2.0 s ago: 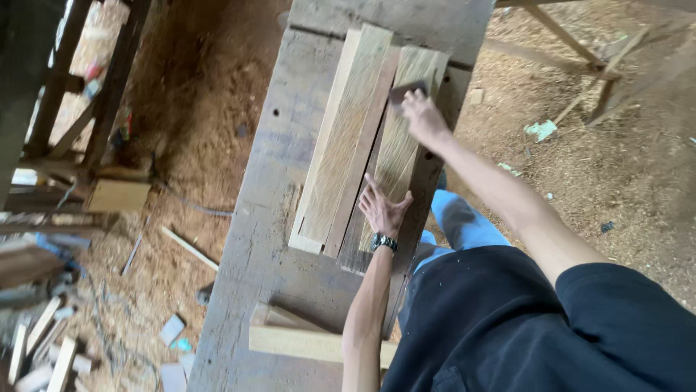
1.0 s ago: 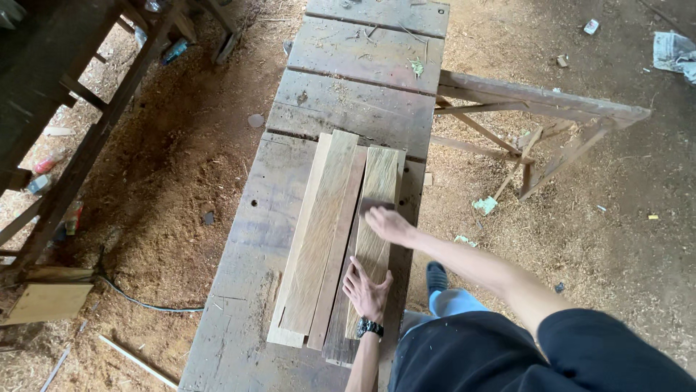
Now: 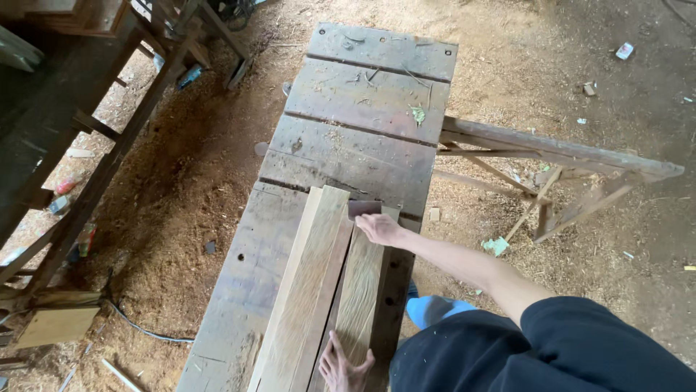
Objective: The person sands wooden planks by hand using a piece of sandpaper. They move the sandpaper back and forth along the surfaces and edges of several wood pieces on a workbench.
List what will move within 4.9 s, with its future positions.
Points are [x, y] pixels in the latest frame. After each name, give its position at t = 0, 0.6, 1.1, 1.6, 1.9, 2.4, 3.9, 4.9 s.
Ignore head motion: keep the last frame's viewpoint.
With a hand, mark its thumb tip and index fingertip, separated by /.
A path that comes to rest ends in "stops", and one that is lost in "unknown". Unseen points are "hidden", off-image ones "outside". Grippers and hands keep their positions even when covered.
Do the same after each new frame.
dark brown sandpaper piece: [364, 209] [363, 213] [375, 223] [376, 283] [395, 267] [405, 262] [351, 282] [355, 265]
left hand: [369, 351]/[329, 326] [372, 352]/[334, 333] [379, 352]/[336, 332] [386, 344]/[342, 327] [394, 352]/[350, 332] [398, 350]/[354, 328] [380, 325]/[355, 320] [381, 317]/[358, 315]
right hand: [360, 237]/[360, 233] [361, 229]/[362, 229] [360, 228]/[362, 226] [367, 295]/[362, 287] [391, 283]/[387, 285] [402, 279]/[398, 282] [369, 282]/[358, 293] [363, 273]/[360, 280]

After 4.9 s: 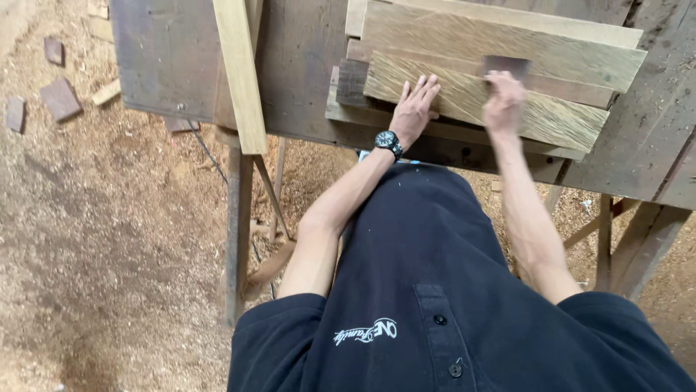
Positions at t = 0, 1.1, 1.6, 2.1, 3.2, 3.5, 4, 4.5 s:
dark brown sandpaper piece: [506, 71] [474, 55] [458, 67] [446, 68] [468, 47] [452, 51] [470, 64] [459, 58]
light grained wooden plank: [482, 101] [482, 101] [482, 101] [482, 101] [477, 65] [444, 52] [444, 61] [444, 61]
left hand: [434, 114]/[437, 85] [451, 95]/[455, 57] [446, 94]/[456, 75] [435, 93]/[441, 77] [465, 72]/[468, 54] [449, 79]/[446, 71] [460, 94]/[454, 75] [478, 104]/[438, 71]
right hand: [494, 83]/[483, 80] [484, 80]/[468, 78] [492, 103]/[486, 75] [489, 101]/[489, 68] [521, 51]/[495, 73] [501, 80]/[499, 62] [486, 78]/[469, 64] [468, 79]/[447, 67]

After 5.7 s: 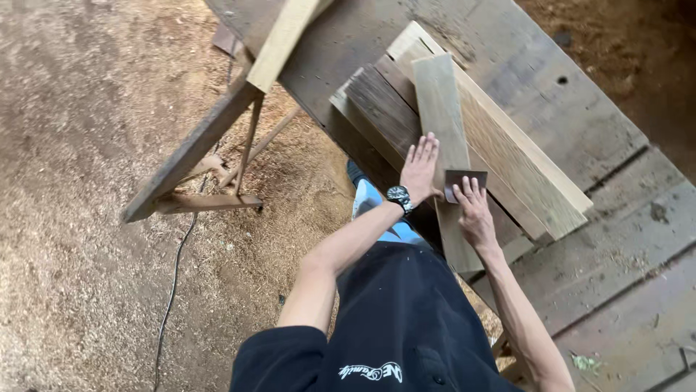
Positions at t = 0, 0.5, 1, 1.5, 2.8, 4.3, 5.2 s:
dark brown sandpaper piece: [465, 185] [463, 104] [466, 141] [476, 183] [470, 191] [460, 137] [447, 149]
left hand: [441, 196]/[434, 142] [442, 212]/[440, 149] [451, 210]/[445, 147] [450, 190]/[456, 149] [445, 182]/[423, 146] [460, 193]/[440, 160] [452, 191]/[440, 157]
right hand: [469, 209]/[459, 186] [461, 130]/[452, 106] [467, 169]/[454, 143] [477, 210]/[465, 181] [463, 215]/[459, 191] [456, 154]/[452, 131] [445, 171]/[436, 148]

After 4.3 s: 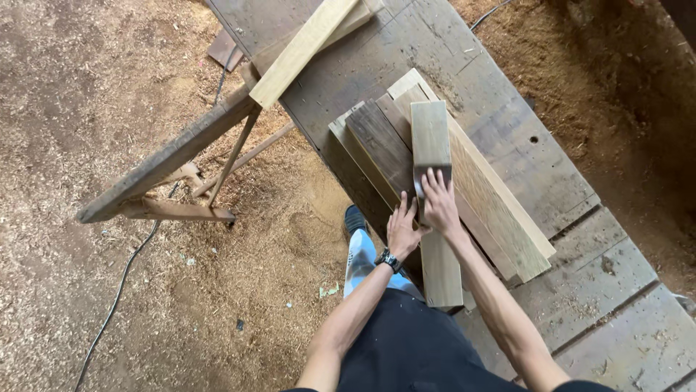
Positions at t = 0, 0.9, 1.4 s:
dark brown sandpaper piece: [433, 179] [420, 188] [414, 177]
right hand: [429, 194]/[426, 172] [417, 208]/[411, 186] [408, 192]/[404, 172]

